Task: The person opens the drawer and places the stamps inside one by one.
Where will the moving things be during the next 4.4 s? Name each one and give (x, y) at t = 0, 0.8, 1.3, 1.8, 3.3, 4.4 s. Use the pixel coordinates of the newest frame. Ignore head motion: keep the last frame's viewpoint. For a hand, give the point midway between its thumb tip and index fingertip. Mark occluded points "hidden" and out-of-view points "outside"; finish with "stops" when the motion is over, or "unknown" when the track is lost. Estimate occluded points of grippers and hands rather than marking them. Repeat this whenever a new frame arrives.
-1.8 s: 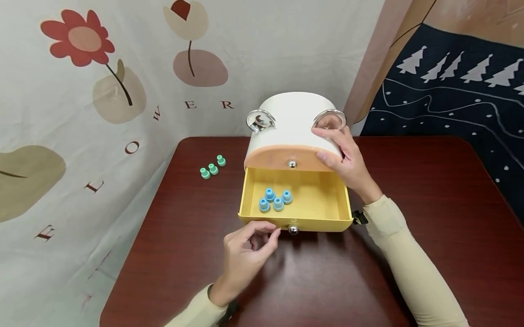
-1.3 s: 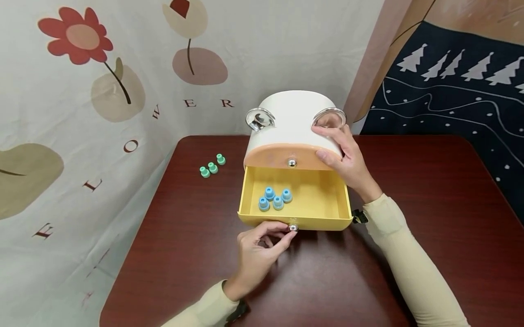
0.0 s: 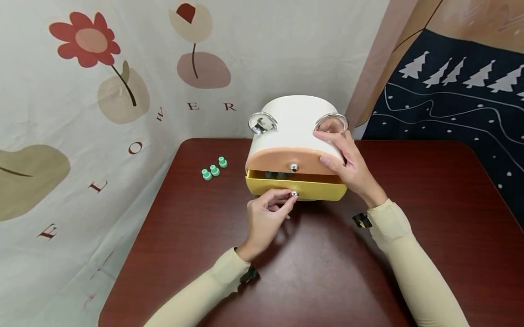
pale green drawer: hidden (306, 196) (298, 196) (298, 195) (293, 201) (291, 212)
left hand: (289, 197) (289, 188) (286, 199) (290, 199) (287, 213) (286, 239)

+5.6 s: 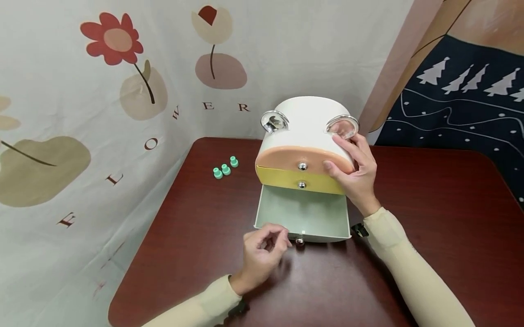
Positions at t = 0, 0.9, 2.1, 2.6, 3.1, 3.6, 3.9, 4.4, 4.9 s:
green stamp: (218, 173) (218, 173) (219, 173) (220, 174) (223, 178) (224, 183) (229, 183) (241, 185) (258, 191)
left hand: (279, 236) (206, 170) (212, 174) (210, 175) (212, 177) (213, 181) (217, 182) (228, 184) (245, 190)

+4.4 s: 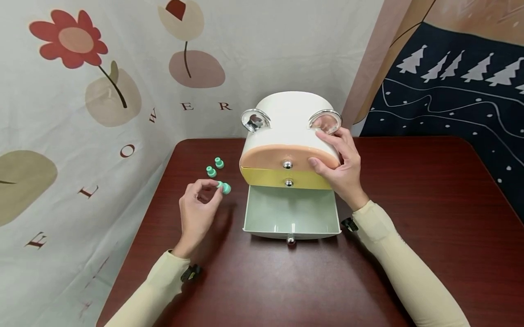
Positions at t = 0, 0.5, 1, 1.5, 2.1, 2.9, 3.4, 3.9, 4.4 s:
green stamp: (224, 188) (242, 194) (267, 198) (277, 202) (284, 205) stops
left hand: (212, 187) (230, 193) (256, 199) (268, 201) (277, 204) (272, 205) (258, 191) (222, 177) (217, 174)

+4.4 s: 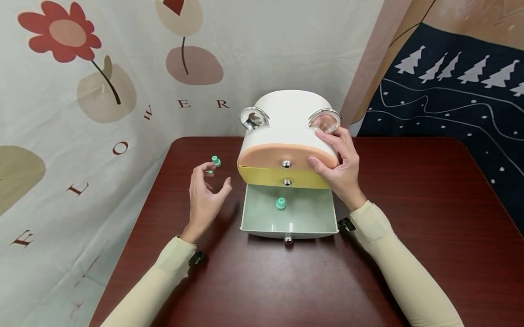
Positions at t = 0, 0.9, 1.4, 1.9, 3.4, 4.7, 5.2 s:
green stamp: (209, 172) (209, 172) (209, 172) (208, 170) (216, 190) (259, 200) (279, 213)
left hand: (214, 173) (200, 172) (199, 172) (201, 173) (207, 187) (251, 201) (270, 212)

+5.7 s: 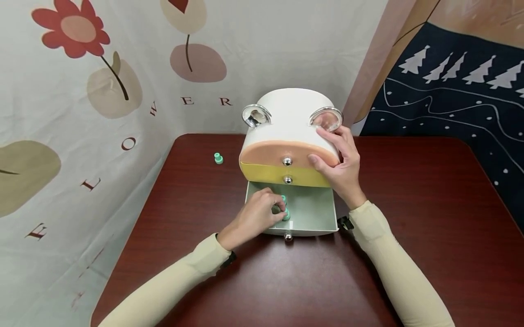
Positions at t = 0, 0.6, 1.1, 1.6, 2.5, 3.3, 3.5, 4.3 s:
left hand: (278, 216) (280, 216) (272, 208) (239, 183) (206, 165) (212, 160) stops

